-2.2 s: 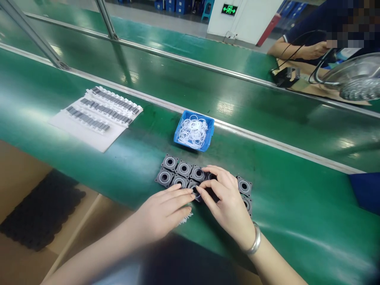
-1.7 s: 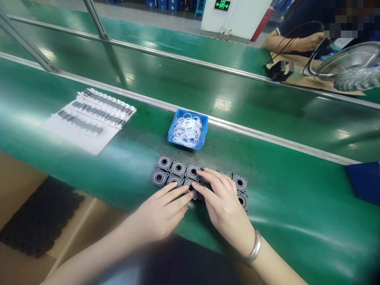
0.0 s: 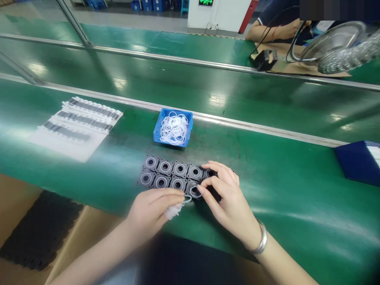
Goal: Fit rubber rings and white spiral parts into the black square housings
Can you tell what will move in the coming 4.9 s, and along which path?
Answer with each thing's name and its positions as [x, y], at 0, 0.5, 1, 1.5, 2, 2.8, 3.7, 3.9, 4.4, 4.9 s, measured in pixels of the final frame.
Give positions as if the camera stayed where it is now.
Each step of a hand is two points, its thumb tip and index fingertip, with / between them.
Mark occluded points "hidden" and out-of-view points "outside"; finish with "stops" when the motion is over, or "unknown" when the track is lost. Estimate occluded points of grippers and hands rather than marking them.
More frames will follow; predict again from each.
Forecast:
bunch of white rubber rings: [175, 210] [194, 206] [189, 212] [205, 220] [190, 218] [209, 216] hidden hidden hidden [193, 165]
white rubber ring: hidden hidden [205, 204] [210, 192] [212, 191] stops
white rubber ring: hidden hidden hidden hidden hidden [220, 210] [229, 194] [229, 194] [227, 194] [231, 192]
left hand: [176, 203]/[186, 201] [187, 212]/[195, 209] [191, 205]/[198, 200] [205, 216]/[211, 212] [187, 210]/[198, 207] [211, 209]/[219, 205] [222, 218]/[229, 213] [220, 218]/[227, 212] [217, 218]/[225, 211] [198, 159]/[200, 162]
right hand: [203, 188]/[203, 190] [212, 191]/[198, 185] [217, 204]/[216, 206] [224, 193]/[217, 186] [224, 198]/[213, 185] [232, 214]/[233, 217] [250, 201]/[236, 192] [250, 204]/[237, 191] [248, 203]/[234, 190] [224, 207]/[233, 165]

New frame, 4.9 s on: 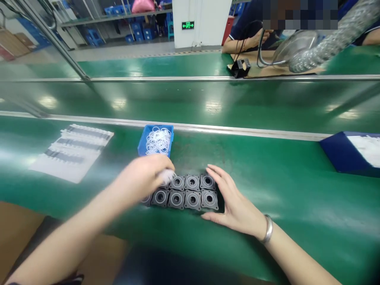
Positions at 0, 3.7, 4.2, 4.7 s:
bunch of white spiral parts: [65, 157] [94, 152] [87, 178] [86, 204]
left hand: [171, 170]/[175, 172] [101, 155]/[97, 151] [107, 181]/[77, 153] [125, 197]/[57, 172]

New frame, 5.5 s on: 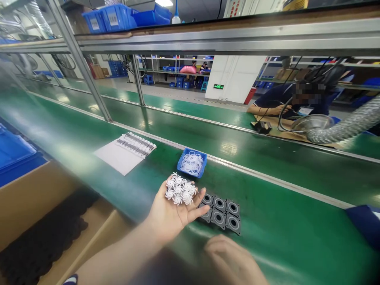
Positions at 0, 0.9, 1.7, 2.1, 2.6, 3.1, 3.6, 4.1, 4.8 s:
bunch of white spiral parts: [180, 190] [201, 245] [197, 238] [196, 237] [198, 235] [192, 227] [198, 244] stops
white spiral part with dark shaft: hidden hidden hidden hidden [212, 254] [231, 246] [233, 207] stops
left hand: [173, 178]/[190, 181] [209, 275]/[211, 224] [208, 254]/[202, 211] [207, 250]/[201, 212] [211, 249]/[203, 215] [204, 239]/[196, 208] [201, 247]/[204, 225] [206, 246]/[206, 228] [211, 261]/[207, 233]
right hand: [214, 257]/[206, 255] [216, 258]/[213, 235] [207, 260]/[211, 246] [213, 259]/[216, 248] [214, 257]/[216, 255] [240, 248]/[238, 244] [236, 213]/[233, 200] [216, 274]/[211, 268] [225, 248]/[222, 219]

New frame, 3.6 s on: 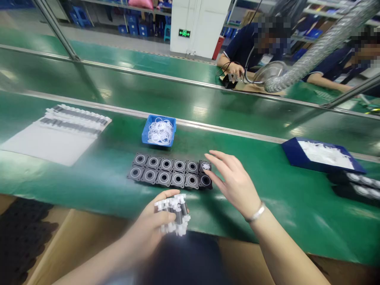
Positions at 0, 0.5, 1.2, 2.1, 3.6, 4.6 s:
bunch of white spiral parts: [173, 213] [173, 214] [175, 215] [165, 214] [144, 199] [151, 204]
white spiral part with dark shaft: hidden [187, 217] hidden [203, 180] stops
white spiral part with dark shaft: hidden hidden hidden hidden [190, 191] [190, 179]
left hand: [176, 216]/[178, 192] [180, 215]/[181, 195] [186, 226]/[182, 199] [174, 220]/[173, 200] [159, 201]/[146, 186] [161, 207]/[161, 191]
right hand: [207, 174]/[204, 162] [191, 234]/[187, 232] [198, 210]/[194, 185] [196, 165]/[194, 162] [193, 198]/[192, 189] [187, 167]/[182, 159]

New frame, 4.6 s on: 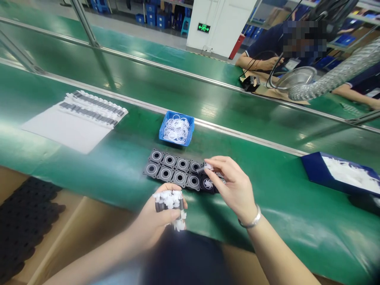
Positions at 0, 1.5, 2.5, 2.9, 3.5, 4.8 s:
bunch of white spiral parts: [170, 206] [164, 205] [152, 199] [156, 197] [150, 199] [145, 192]
white spiral part with dark shaft: [205, 167] [195, 165] stops
left hand: [183, 212]/[179, 193] [173, 209]/[168, 185] [158, 208]/[160, 184] [163, 208]/[160, 181] [158, 202]/[158, 184] [151, 200]/[150, 178]
right hand: [209, 172]/[205, 163] [197, 190]/[190, 177] [187, 165]/[181, 159] [155, 208]/[161, 198] [186, 179]/[185, 173] [159, 196]/[157, 191]

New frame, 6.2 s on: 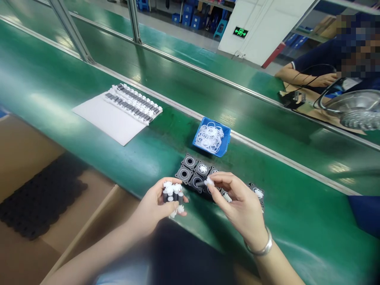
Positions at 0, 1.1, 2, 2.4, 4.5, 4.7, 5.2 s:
bunch of white spiral parts: [173, 196] [167, 189] [160, 183] [141, 156] hidden hidden hidden
white spiral part with dark shaft: [206, 183] [196, 182] [196, 182] [196, 182] hidden hidden hidden
white spiral part with dark shaft: hidden [200, 164] [188, 161] [188, 161] hidden hidden hidden
white spiral part with dark shaft: hidden hidden [191, 172] [182, 175] hidden hidden hidden
left hand: [182, 202]/[181, 184] [175, 190]/[172, 173] [166, 185]/[164, 167] [149, 160]/[142, 141] unknown
right hand: [211, 188]/[210, 181] [202, 166]/[201, 162] [193, 174]/[192, 167] [199, 176]/[197, 166] outside outside outside

